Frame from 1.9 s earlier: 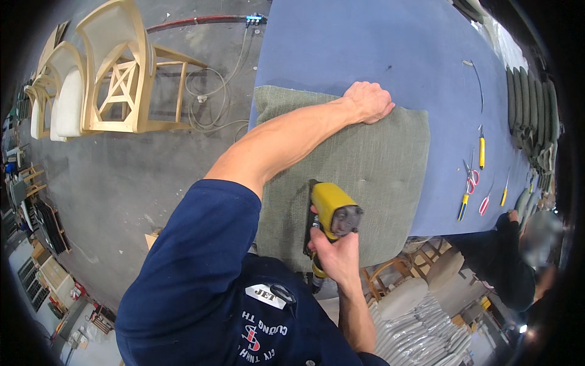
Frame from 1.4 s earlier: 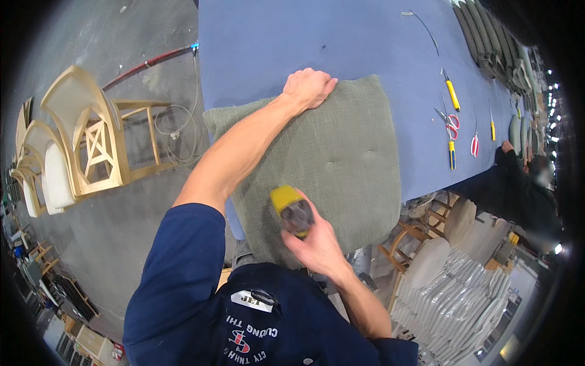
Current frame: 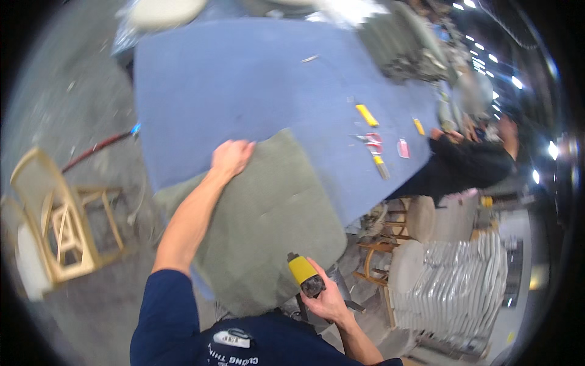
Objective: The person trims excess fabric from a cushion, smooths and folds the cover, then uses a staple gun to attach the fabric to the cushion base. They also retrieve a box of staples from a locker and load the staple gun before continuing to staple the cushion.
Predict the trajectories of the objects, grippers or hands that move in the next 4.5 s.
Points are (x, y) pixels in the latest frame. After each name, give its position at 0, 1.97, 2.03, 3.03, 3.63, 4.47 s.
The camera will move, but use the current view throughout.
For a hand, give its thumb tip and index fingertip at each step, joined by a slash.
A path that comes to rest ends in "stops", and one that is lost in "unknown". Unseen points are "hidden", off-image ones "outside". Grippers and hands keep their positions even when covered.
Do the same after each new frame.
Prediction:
yellow and black pneumatic staple gun: (309, 279) (424, 206) (422, 205) (382, 194) (366, 190) (355, 171)
left hand: (252, 144)/(244, 153) (257, 220)/(238, 208) (260, 219)/(240, 209) (245, 214)/(222, 204) (259, 213)/(233, 202) (259, 201)/(236, 189)
right hand: (303, 292)/(308, 260) (419, 197)/(415, 187) (420, 198)/(415, 188) (359, 186)/(355, 183) (346, 182)/(344, 178) (331, 167)/(325, 158)

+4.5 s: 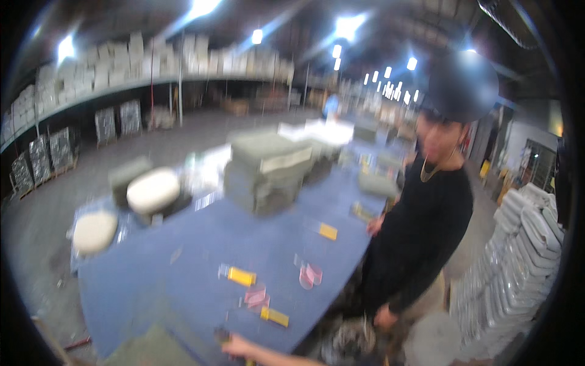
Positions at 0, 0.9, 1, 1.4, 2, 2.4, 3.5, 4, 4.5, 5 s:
yellow and black pneumatic staple gun: (229, 343) (226, 342) (224, 339) (237, 330) (233, 335) stops
right hand: (218, 346)/(217, 339) (213, 342)/(213, 340) (211, 339)/(212, 337) (239, 319)/(242, 308) outside outside unknown

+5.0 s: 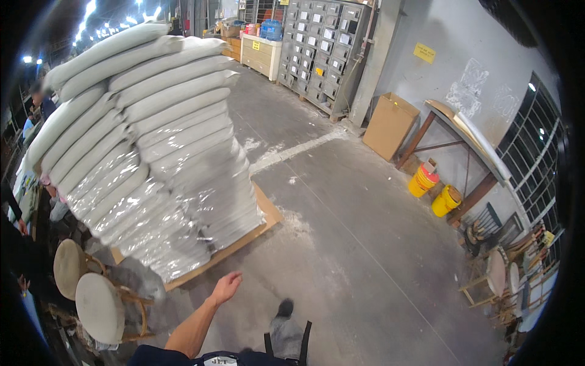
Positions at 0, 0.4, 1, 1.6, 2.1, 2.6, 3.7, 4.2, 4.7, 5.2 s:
left hand: (239, 280)/(239, 277) (243, 261)/(241, 268) (271, 118)/(270, 119) (257, 128)/(257, 132) (257, 69)/(256, 72) (284, 44)/(285, 45) (276, 39)/(275, 38) (277, 40)/(276, 38) (277, 40)/(276, 39) (283, 41)/(283, 41)
right hand: (303, 356)/(301, 358) (360, 203)/(360, 204) (324, 178)/(324, 182) (305, 77)/(305, 79) (297, 96)/(297, 98) (292, 66)/(293, 68) (297, 39)/(300, 39) (305, 50)/(306, 50) (298, 40)/(298, 41) (288, 43)/(291, 45)

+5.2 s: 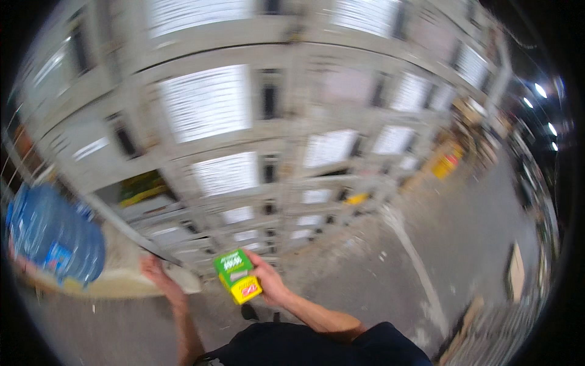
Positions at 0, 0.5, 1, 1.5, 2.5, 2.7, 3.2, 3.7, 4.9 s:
green and yellow staple box: (238, 276) (411, 287) (464, 268) (493, 245) (523, 247) (528, 249) (535, 270) (537, 293) hidden
left hand: (154, 262)/(143, 254) (195, 224)/(182, 218) (452, 251)/(446, 256) (494, 240)/(493, 241) (523, 243)/(521, 248) (528, 245)/(525, 251) (535, 269)/(533, 271) (538, 292)/(537, 292) unknown
right hand: (248, 273)/(240, 249) (415, 288)/(417, 274) (467, 269)/(468, 264) (498, 245)/(495, 244) (523, 251)/(526, 246) (529, 253)/(530, 251) (536, 272)/(535, 273) (538, 295)/(537, 298) unknown

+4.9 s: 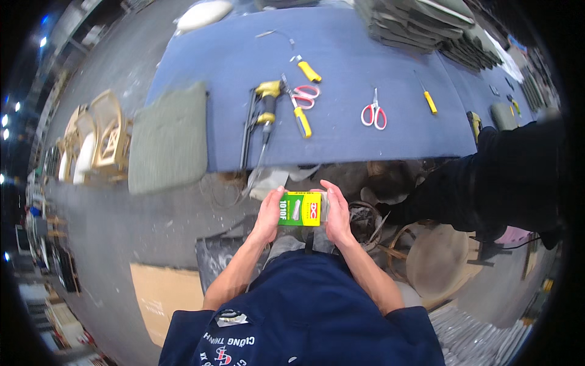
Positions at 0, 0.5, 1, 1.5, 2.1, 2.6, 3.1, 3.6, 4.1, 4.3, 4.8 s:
green and yellow staple box: (301, 209) (346, 119) (349, 109) (357, 101) (360, 95) (362, 92) (352, 92) (350, 91) (356, 86) stops
left hand: (282, 189)/(289, 192) (344, 102)/(342, 94) (347, 92)/(351, 96) (348, 96)/(359, 105) (354, 91)/(365, 101) (361, 75)/(360, 75) (345, 83)/(352, 86) (341, 88)/(353, 95) (350, 91)/(366, 97) (351, 87)/(368, 95) (349, 86)/(365, 94)
right hand: (328, 191)/(320, 183) (370, 123)/(367, 118) (372, 125)/(376, 124) (374, 102)/(380, 97) (371, 90)/(375, 86) (383, 104)/(383, 105) (376, 97)/(386, 97) (368, 92)/(374, 84) (367, 74)/(373, 65) (368, 75)/(375, 66) (368, 78)/(370, 67)

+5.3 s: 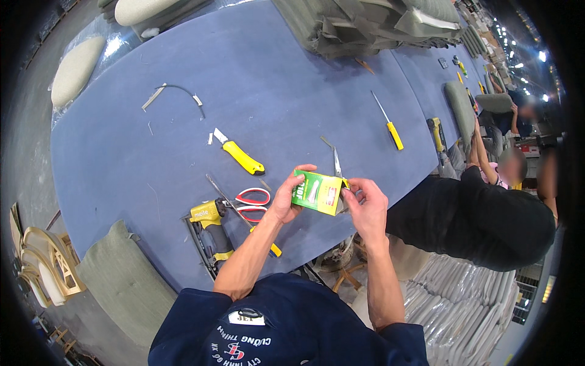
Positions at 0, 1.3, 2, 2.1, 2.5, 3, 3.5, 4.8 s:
green and yellow staple box: (316, 192) (326, 191) (312, 166) (311, 166) (307, 159) (307, 153) (317, 158) (314, 150)
left hand: (302, 175)/(313, 167) (312, 174)/(329, 171) (302, 149)/(302, 140) (301, 149)/(301, 140) (293, 144)/(299, 139) (291, 142)/(305, 143) (306, 146)/(322, 155) (313, 160)/(314, 134)
right hand: (346, 193)/(351, 182) (353, 194)/(354, 184) (335, 172)/(336, 167) (333, 173)/(336, 168) (340, 167)/(343, 159) (335, 164)/(336, 154) (340, 158)/(338, 147) (319, 145)/(316, 133)

